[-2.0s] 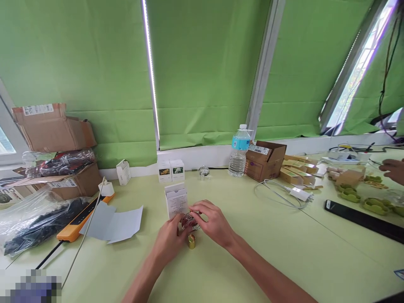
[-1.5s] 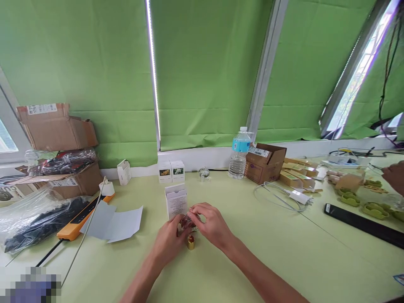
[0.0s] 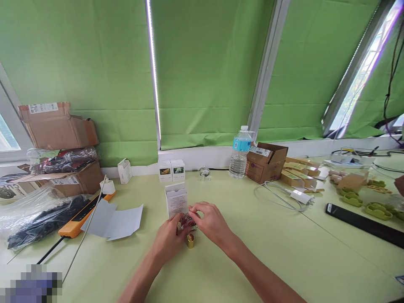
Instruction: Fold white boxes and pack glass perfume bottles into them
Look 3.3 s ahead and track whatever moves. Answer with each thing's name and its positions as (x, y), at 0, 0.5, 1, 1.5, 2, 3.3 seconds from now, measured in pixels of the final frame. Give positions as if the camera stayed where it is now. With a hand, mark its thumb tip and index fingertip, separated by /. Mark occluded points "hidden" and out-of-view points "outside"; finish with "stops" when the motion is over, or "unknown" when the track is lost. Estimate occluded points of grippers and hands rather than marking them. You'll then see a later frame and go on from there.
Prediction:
right hand: (193, 212)/(192, 219) (193, 212)/(192, 220) (193, 212)/(192, 219) (193, 213)/(188, 212) (194, 213)/(188, 214) (194, 211)/(187, 207)

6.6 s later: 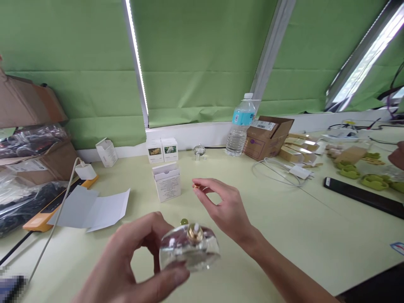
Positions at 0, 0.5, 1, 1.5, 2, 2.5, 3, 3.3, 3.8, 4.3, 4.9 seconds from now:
round glass perfume bottle: (189, 249) (185, 226) (182, 221) (172, 206) (175, 207) (179, 210) (179, 207) (177, 207) (175, 205) (177, 203) (177, 207)
gold bottle cap: (184, 222) (184, 222) (184, 222) (184, 222) (184, 222) (184, 222) (184, 222) (184, 222) (184, 222) (184, 222) (182, 190)
small gold spray nozzle: (194, 185) (192, 197) (188, 202) (183, 194) (180, 195) (178, 195) (181, 192) (180, 193) (179, 193) (178, 193) hidden
left hand: (187, 269)/(177, 255) (188, 231)/(176, 235) (185, 225)/(177, 229) (173, 213)/(172, 210) (178, 210)/(175, 211) (179, 212)/(177, 210) (181, 209)/(177, 209) stops
right hand: (198, 191)/(193, 183) (197, 200)/(191, 194) (192, 203)/(187, 205) (190, 199)/(183, 200) (186, 199)/(180, 201) (183, 198)/(180, 203) (184, 195)/(179, 201) (184, 194)/(180, 200) (181, 196)/(178, 194) (187, 231)/(186, 226) (185, 194)/(178, 184)

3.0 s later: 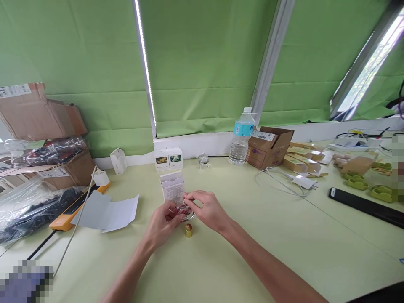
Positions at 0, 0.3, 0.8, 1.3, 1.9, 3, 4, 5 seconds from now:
round glass perfume bottle: (183, 212) (182, 211) (180, 211) (182, 208) (181, 212) (184, 212) (189, 195) (194, 200)
gold bottle cap: (188, 230) (188, 230) (188, 230) (188, 227) (186, 196) (185, 201) (201, 201) (202, 196)
white box with red flower picture: (173, 188) (173, 188) (173, 188) (173, 188) (173, 188) (173, 188) (181, 199) (189, 200)
left hand: (185, 213)/(182, 214) (185, 213)/(182, 213) (183, 214)/(181, 213) (183, 213)/(182, 210) (184, 215)/(184, 212) (171, 202)/(171, 202) (177, 206)/(178, 195) (180, 211)/(181, 199)
right hand: (188, 200)/(184, 206) (187, 200)/(184, 205) (185, 201)/(182, 199) (190, 234)/(189, 229) (188, 200)/(183, 191) (186, 214)/(185, 208) (204, 200)/(195, 191) (202, 207)/(197, 195)

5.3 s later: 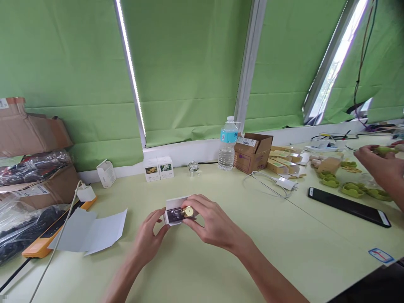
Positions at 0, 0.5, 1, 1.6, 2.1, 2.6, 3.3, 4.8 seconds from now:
round glass perfume bottle: (179, 214) (178, 215) (175, 216) (173, 217) (170, 215) hidden hidden hidden
gold bottle cap: (189, 211) (188, 214) (185, 212) (180, 213) hidden hidden (170, 210) hidden
white box with red flower picture: (177, 211) (178, 214) (175, 213) (176, 214) (174, 212) (170, 211) (169, 221) (169, 226)
left hand: (169, 223)/(170, 210) (167, 226)/(170, 211) (167, 224)/(170, 212) (167, 226)/(170, 214) (168, 224)/(170, 210) (165, 222)/(159, 205) (162, 221)/(166, 211) (164, 218)/(169, 210)
right hand: (188, 222)/(182, 211) (185, 220)/(180, 212) (185, 217)/(178, 209) (182, 218)/(180, 222) (178, 222)/(172, 216) (186, 210)/(184, 197) (185, 213)/(178, 207) (182, 212)/(175, 206)

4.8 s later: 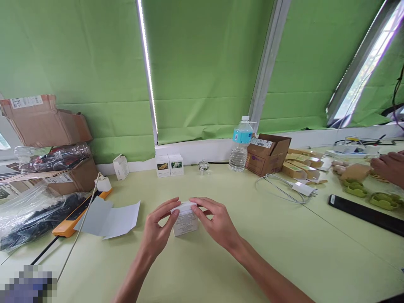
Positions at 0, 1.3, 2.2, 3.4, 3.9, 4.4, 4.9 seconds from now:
white box with red flower picture: (184, 219) (182, 219) (178, 211) (164, 169) stops
white box with green flower picture: (121, 167) (121, 167) (121, 167) (121, 167) (120, 167) (122, 171) (177, 188)
left hand: (178, 212)/(182, 204) (170, 209)/(177, 205) (153, 200)/(160, 204) (148, 196)/(159, 210) unknown
right hand: (196, 207)/(189, 201) (190, 221)/(187, 201) (183, 216)/(184, 203) (143, 186)/(146, 184) (112, 174)/(114, 169) (123, 180)/(120, 180) (192, 192)/(186, 193)

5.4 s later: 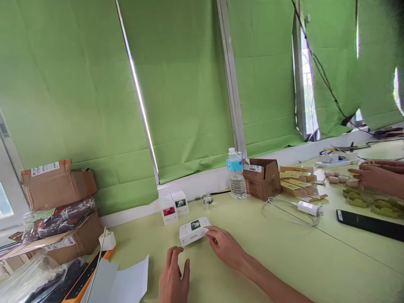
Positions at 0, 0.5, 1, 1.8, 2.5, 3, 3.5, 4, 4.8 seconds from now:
white box with green flower picture: (194, 231) (190, 242) (202, 253) (191, 254) (190, 257) (190, 257) (190, 257) (190, 257) hidden
white creased cardboard insert: (121, 283) (121, 283) (121, 283) (121, 283) (121, 283) (121, 283) (133, 279) (126, 243) (193, 249)
left hand: (186, 258)/(185, 252) (187, 261)/(184, 255) (191, 270)/(187, 258) (193, 262)/(190, 253) (164, 260)/(165, 246) (114, 276)/(103, 265) (114, 272)/(114, 264) (112, 254)/(109, 249) (173, 260)/(173, 244)
right hand: (209, 237)/(204, 241) (201, 264)/(189, 252) (207, 236)/(202, 237) (204, 262)/(194, 263) (211, 243)/(213, 254) (212, 243)/(218, 255) (212, 239)/(217, 251) (205, 258)/(196, 250) (205, 249)/(195, 262)

